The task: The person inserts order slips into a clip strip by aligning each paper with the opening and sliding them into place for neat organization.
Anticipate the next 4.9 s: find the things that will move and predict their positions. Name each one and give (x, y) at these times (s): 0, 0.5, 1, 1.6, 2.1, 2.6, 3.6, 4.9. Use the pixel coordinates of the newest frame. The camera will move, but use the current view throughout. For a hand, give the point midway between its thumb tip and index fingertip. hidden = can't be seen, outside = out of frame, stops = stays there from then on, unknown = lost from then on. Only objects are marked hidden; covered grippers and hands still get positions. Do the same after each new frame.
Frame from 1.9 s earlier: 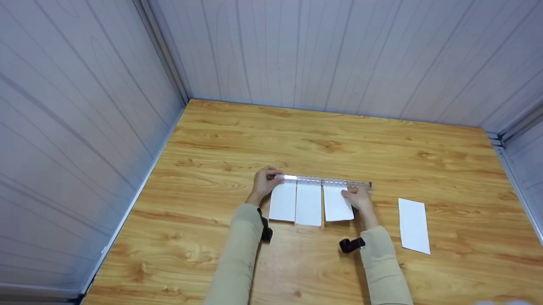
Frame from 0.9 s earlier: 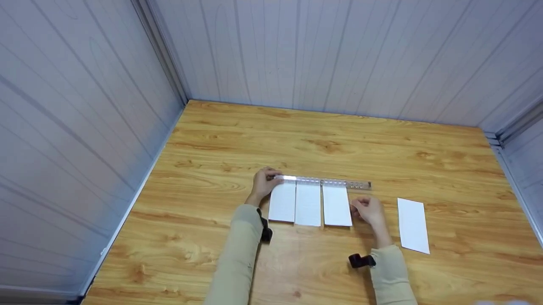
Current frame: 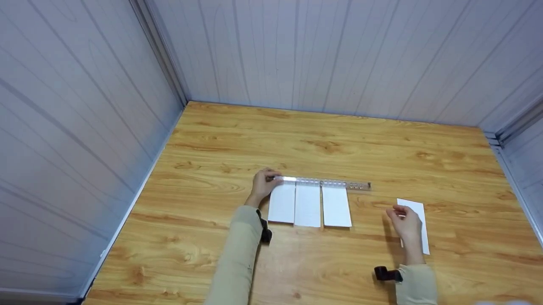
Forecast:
white paper order slip: (413, 225) (413, 225) (413, 225) (415, 225) (414, 226) (415, 226) (407, 223) (390, 217)
right hand: (389, 207) (407, 212) (414, 216) (415, 218) (414, 219) (415, 218) (416, 214) (392, 210)

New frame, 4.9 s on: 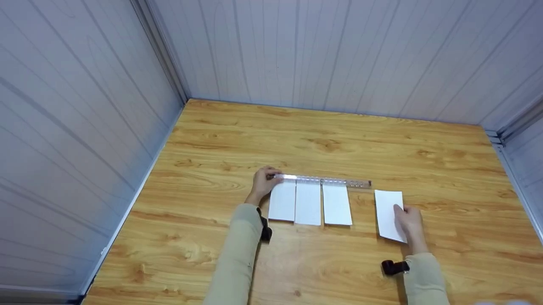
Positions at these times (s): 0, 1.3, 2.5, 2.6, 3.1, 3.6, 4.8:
white paper order slip: (391, 215) (378, 207) (369, 202) (368, 202) (366, 202) stops
right hand: (393, 208) (378, 201) (367, 197) stops

